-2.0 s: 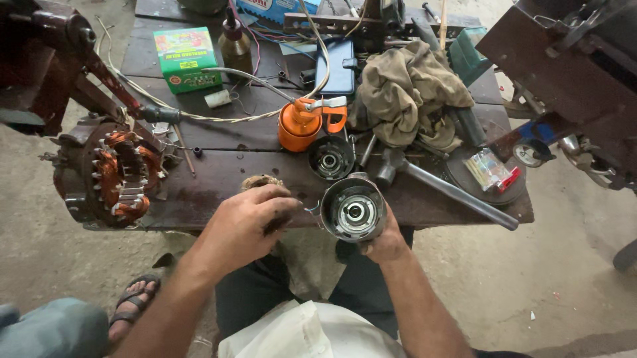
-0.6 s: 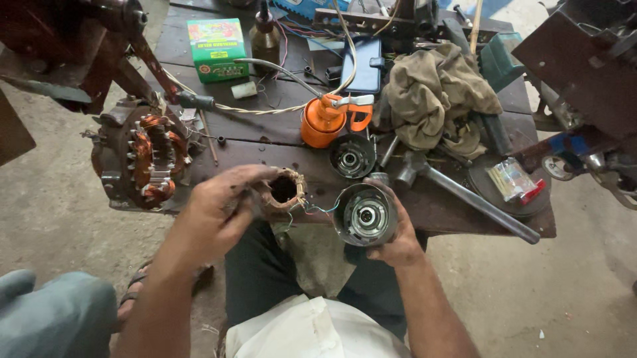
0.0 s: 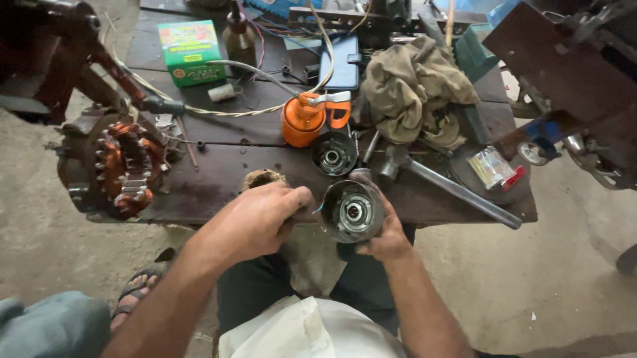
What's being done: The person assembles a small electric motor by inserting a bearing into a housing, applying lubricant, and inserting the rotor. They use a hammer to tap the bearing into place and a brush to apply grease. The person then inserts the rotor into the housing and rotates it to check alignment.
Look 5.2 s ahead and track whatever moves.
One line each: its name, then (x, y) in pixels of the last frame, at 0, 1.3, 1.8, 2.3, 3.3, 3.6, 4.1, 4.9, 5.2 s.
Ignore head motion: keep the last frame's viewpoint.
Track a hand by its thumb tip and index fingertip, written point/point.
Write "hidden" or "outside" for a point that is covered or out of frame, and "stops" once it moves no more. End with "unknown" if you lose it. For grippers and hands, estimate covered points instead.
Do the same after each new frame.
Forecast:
grey cup-shaped motor housing: (352, 211) (352, 203) (346, 205) (342, 203) (342, 204) (341, 202) (340, 203) stops
left hand: (289, 223)/(306, 202) (287, 230)/(312, 209) (280, 224)/(285, 210) (289, 230)/(295, 218) (311, 221)/(312, 203) (311, 222)/(313, 208) (315, 223)/(314, 210) (312, 228)/(319, 216) (308, 228)/(320, 208)
right hand: (360, 254)/(356, 178) (352, 244)/(368, 168) (347, 248)/(358, 171) (343, 244)/(353, 168) (340, 246)/(352, 171) (339, 242)/(352, 170) (336, 242)/(350, 171) (336, 247)/(349, 174) (337, 248)/(350, 174)

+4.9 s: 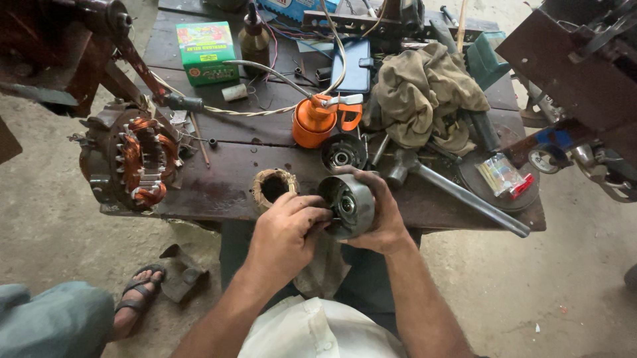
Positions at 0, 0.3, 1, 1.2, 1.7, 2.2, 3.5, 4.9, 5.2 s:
left hand: (319, 227)/(327, 215) (316, 227)/(329, 208) (315, 230)/(327, 212) (320, 228)/(328, 210) (321, 217)/(315, 199) (321, 211)/(309, 189) (323, 207)/(309, 180) (328, 214)/(320, 180) (325, 210)/(327, 189)
right hand: (343, 247)/(358, 174) (344, 248)/(359, 174) (347, 248)/(358, 174) (346, 250)/(357, 173) (337, 245)/(356, 174) (325, 233)/(357, 181) (326, 234)/(364, 181) (327, 239)/(363, 178) (331, 237)/(366, 175)

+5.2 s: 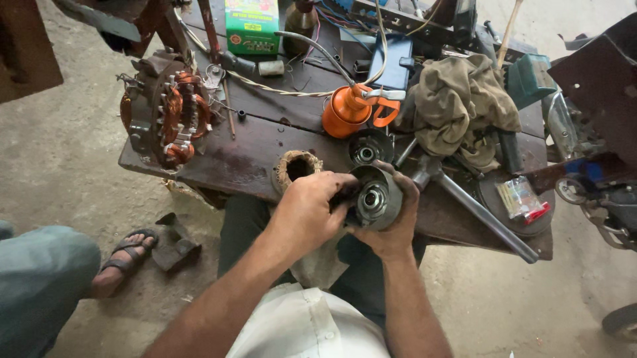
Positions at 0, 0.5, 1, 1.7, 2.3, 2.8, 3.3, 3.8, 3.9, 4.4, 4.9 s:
left hand: (351, 203)/(357, 182) (348, 216)/(355, 197) (341, 210)/(353, 191) (335, 213)/(348, 197) (343, 210)/(349, 189) (339, 200)/(348, 185) (346, 199)/(352, 181) (333, 212)/(347, 195) (333, 214)/(347, 197) (337, 208)/(340, 197) (339, 209)/(340, 191)

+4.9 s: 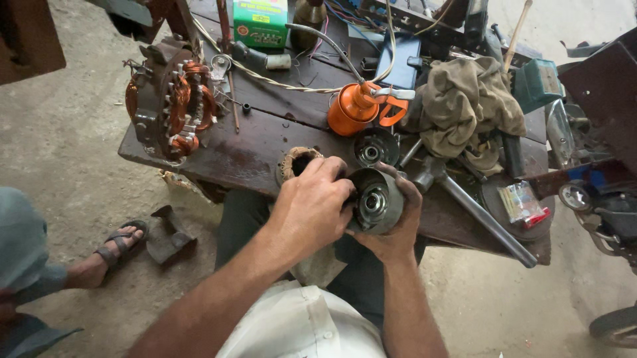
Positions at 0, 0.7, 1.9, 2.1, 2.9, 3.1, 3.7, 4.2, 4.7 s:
grey cup-shaped motor housing: (374, 201) (334, 186) (320, 178) (317, 181) (326, 183) (331, 184) (354, 230) (349, 235) (346, 238)
left hand: (346, 208)/(348, 190) (340, 201)/(348, 187) (312, 208)/(299, 156) (316, 211)/(296, 150) (324, 215)/(312, 151) (331, 216)/(317, 155) (334, 243)/(336, 230) (307, 246)/(305, 219) (307, 241)/(308, 220)
right hand: (348, 234)/(399, 181) (352, 225)/(368, 173) (354, 201)/(358, 195) (352, 207)/(355, 199) (353, 209)/(355, 201) (355, 211)/(357, 204) (351, 271)/(359, 197) (338, 277)/(361, 203) (341, 281)/(362, 204)

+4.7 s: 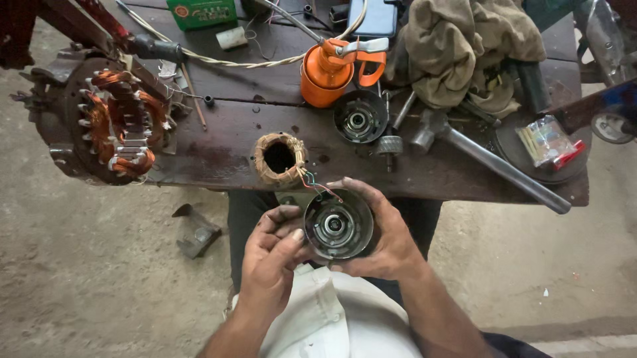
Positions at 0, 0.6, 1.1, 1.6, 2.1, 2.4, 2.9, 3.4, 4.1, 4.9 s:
grey cup-shaped motor housing: (337, 224) (327, 227) (375, 243) (386, 213) (451, 178) (572, 173) (618, 161) (490, 167) (471, 150) (482, 148)
steel ball-peen hammer: (486, 159) (486, 159) (486, 159) (486, 159) (486, 159) (525, 191) (449, 170) (458, 268) (480, 285) (519, 263)
left hand: (294, 235)/(295, 210) (301, 239)/(291, 207) (362, 236)/(363, 211) (375, 205)/(388, 174) (456, 189)/(455, 155) (574, 179)/(581, 142) (623, 163)/(629, 127) (484, 172)/(495, 146) (471, 157)/(467, 140) (485, 152)/(480, 110)
right hand: (337, 271)/(347, 183) (331, 277)/(352, 203) (388, 235)/(387, 212) (413, 220)/(422, 194) (475, 213)/(482, 200) (470, 176)/(489, 159) (422, 162)/(433, 146) (450, 252)/(467, 241) (476, 272)/(486, 262) (521, 247)/(533, 222)

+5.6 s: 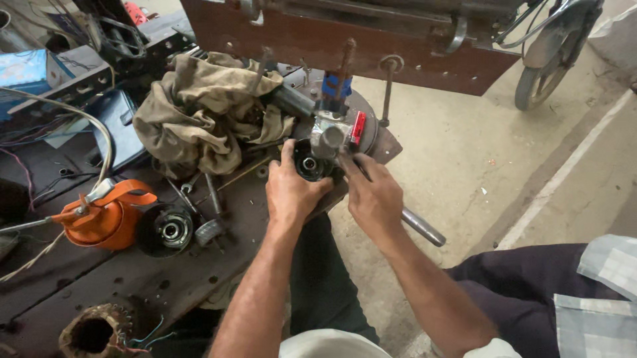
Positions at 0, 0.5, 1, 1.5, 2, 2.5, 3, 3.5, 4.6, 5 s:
grey cup-shaped motor housing: (312, 161) (314, 164) (313, 162) (314, 165) (295, 166) (251, 213) (248, 233) (286, 247) (269, 268) (261, 312)
steel ball-peen hammer: (381, 194) (383, 199) (379, 189) (379, 198) (390, 212) (361, 205) (341, 198) stops
left hand: (329, 185)/(290, 140) (335, 183)/(287, 143) (335, 184)/(286, 144) (335, 184)/(288, 144) (316, 174)/(280, 156) (209, 229)/(260, 210) (248, 270)/(262, 206) (318, 271)/(242, 235) (292, 290)/(224, 248) outside/(178, 316)
right hand: (350, 177)/(343, 154) (351, 180)/(346, 160) (351, 179)/(347, 159) (352, 182)/(349, 161) (373, 203)/(386, 190) (327, 216)/(307, 200) (319, 212)/(317, 186) (327, 255)/(308, 219) (305, 287)/(302, 217) (282, 296)/(260, 243)

